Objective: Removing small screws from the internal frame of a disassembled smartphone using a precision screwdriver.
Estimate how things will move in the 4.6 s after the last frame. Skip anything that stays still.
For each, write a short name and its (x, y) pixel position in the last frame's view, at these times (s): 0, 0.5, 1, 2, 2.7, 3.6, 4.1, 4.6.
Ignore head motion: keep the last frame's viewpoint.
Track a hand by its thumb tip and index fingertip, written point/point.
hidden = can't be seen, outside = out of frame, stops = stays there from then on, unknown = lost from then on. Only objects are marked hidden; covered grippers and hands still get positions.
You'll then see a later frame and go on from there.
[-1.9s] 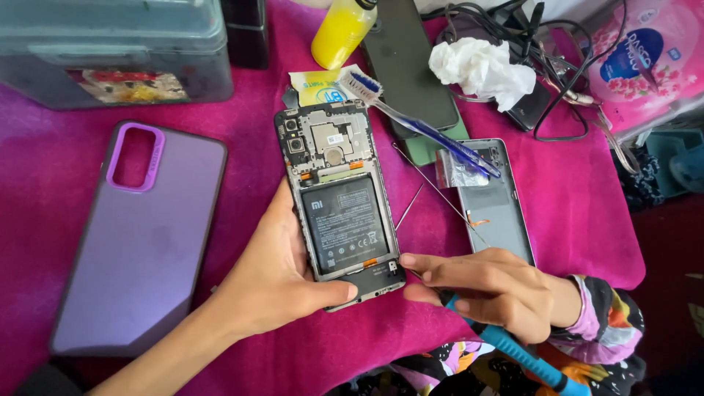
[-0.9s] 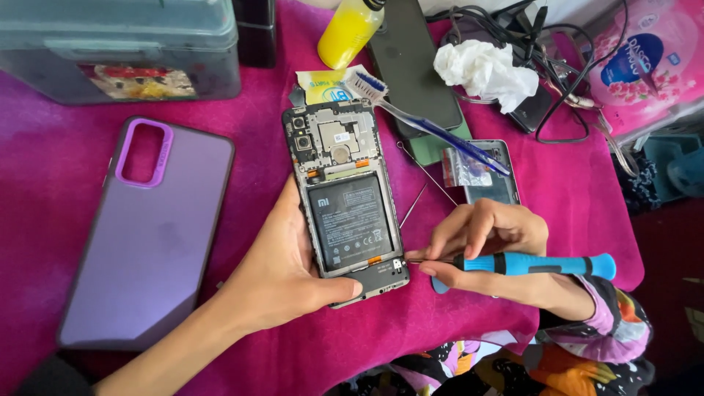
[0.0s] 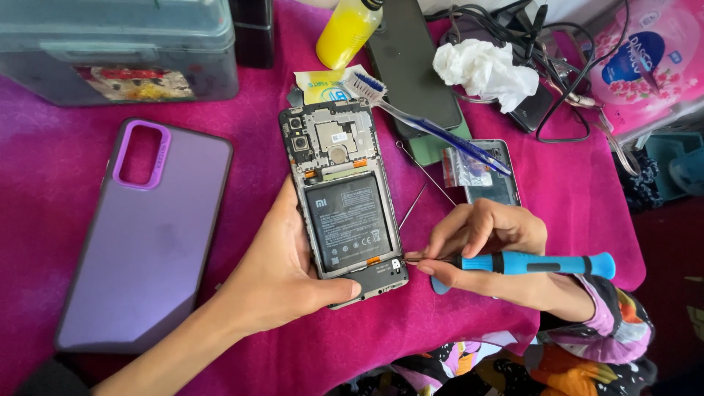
opened smartphone with exposed battery: (342, 204) (342, 205) (340, 205) (339, 205) (338, 206) (342, 208) (338, 201) (327, 198)
blue precision screwdriver: (508, 263) (501, 301) (479, 327) (468, 328) (484, 318) (508, 284) (553, 270) (527, 225)
left hand: (362, 288)/(341, 159) (360, 288)/(339, 161) (360, 288)/(339, 163) (358, 288)/(338, 160) (359, 289)/(336, 161) (361, 293)/(340, 165) (361, 288)/(336, 161) (351, 278)/(321, 165)
right hand: (440, 276)/(463, 257) (419, 287)/(474, 287) (460, 306)/(467, 312) (424, 298)/(447, 305) (444, 295)/(457, 300) (523, 294)/(468, 280) (477, 258)/(470, 231) (486, 227)/(475, 211)

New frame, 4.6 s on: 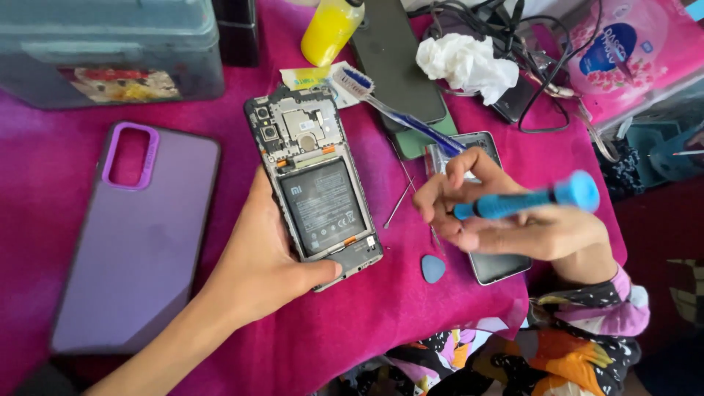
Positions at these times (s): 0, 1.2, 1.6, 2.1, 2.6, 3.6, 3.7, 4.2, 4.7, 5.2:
blue precision screwdriver: (506, 205) (410, 187) (408, 189) (450, 177) (459, 188) (452, 192) (452, 189) (451, 189) (455, 226) (440, 220)
right hand: (468, 209)/(457, 193) (388, 223)/(392, 226) (388, 225)/(391, 229) (422, 207)/(416, 210) (427, 215)/(419, 209) (418, 217)/(412, 214) (417, 215)/(412, 212) (416, 213)/(412, 209) (403, 250)/(411, 228) (431, 261)/(414, 218)

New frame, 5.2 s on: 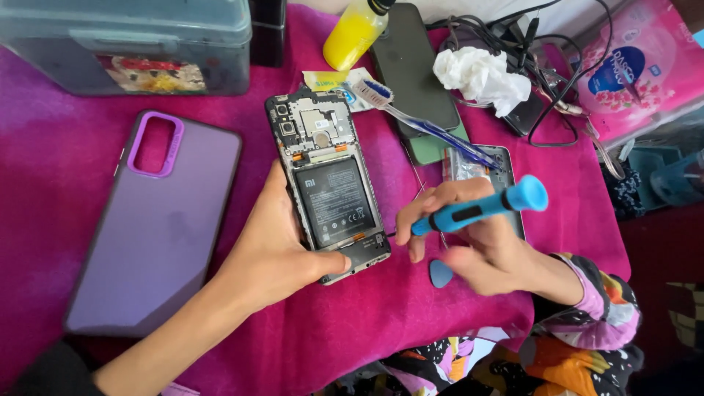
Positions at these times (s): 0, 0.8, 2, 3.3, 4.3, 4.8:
opened smartphone with exposed battery: (328, 187) (329, 186) (335, 182) (339, 179) (321, 168) (319, 163)
blue precision screwdriver: (458, 216) (463, 234) (465, 245) (467, 239) (470, 259) (454, 272)
left hand: (356, 262)/(325, 155) (349, 267)/(328, 153) (346, 260)/(332, 161) (349, 256)/(338, 167) (370, 249)/(302, 147) (357, 240)/(332, 174)
right hand: (448, 254)/(432, 214) (485, 241)/(448, 221) (477, 259)/(487, 240) (453, 253)/(514, 239) (497, 276)/(468, 259) (435, 292)/(466, 263)

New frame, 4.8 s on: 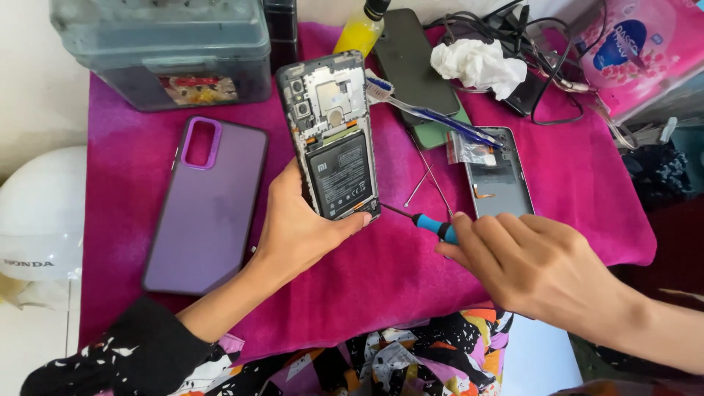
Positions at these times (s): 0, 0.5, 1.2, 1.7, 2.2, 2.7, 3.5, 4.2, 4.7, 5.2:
opened smartphone with exposed battery: (331, 148) (334, 148) (333, 151) (327, 151) (328, 158) (337, 158) (335, 162) (335, 171) (338, 173) (336, 167)
blue precision screwdriver: (453, 233) (460, 224) (458, 235) (460, 233) (465, 245) (464, 244) (475, 248) (485, 198) (454, 178) (468, 183)
left hand: (368, 212)/(343, 157) (369, 215)/(339, 157) (369, 219)/(338, 155) (370, 213)/(333, 151) (376, 221)/(337, 154) (373, 224)/(335, 168) (378, 227)/(345, 164) (388, 230)/(346, 161) (386, 225)/(348, 157) (387, 218)/(347, 157)
right hand: (438, 252)/(464, 223) (453, 238)/(462, 217) (450, 241)/(453, 222) (468, 246)/(467, 232) (456, 248)/(475, 227) (441, 258)/(473, 241) (450, 266)/(482, 236) (468, 217)/(483, 194) (430, 215)/(452, 133) (430, 209)/(441, 176)

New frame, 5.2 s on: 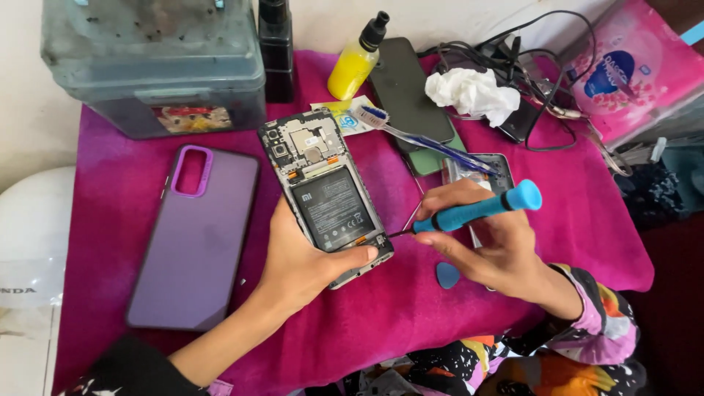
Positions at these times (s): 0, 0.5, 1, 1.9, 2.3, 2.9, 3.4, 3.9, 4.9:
blue precision screwdriver: (459, 216) (461, 221) (478, 216) (469, 222) (463, 230) (453, 229) (461, 211) (454, 232) (448, 238)
right hand: (421, 240)/(431, 208) (416, 243)/(417, 192) (440, 232)/(452, 214) (430, 237)/(442, 220) (422, 240)/(432, 226) (428, 244)/(407, 223) (419, 235)/(422, 196) (419, 254)/(423, 224) (406, 256)/(444, 227)

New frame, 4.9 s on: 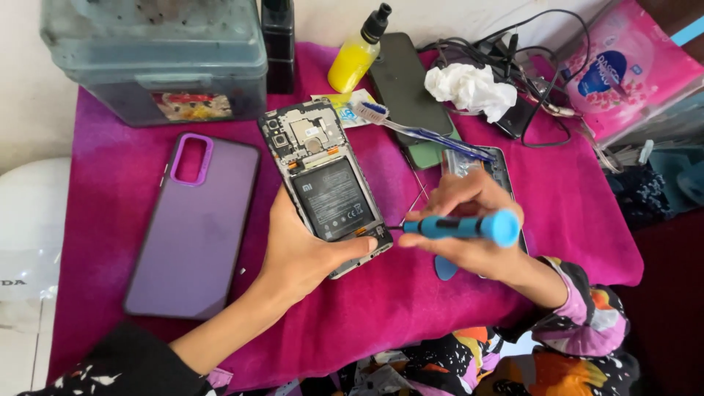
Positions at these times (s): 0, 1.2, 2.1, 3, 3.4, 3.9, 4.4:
blue precision screwdriver: (449, 227) (459, 220) (460, 224) (459, 201) (461, 224) (460, 235) (461, 218)
right hand: (407, 245)/(445, 216) (406, 239)/(432, 221) (417, 242)/(431, 224) (449, 220)/(435, 177) (419, 247)/(432, 217) (407, 247)/(439, 222) (409, 237)/(464, 198)

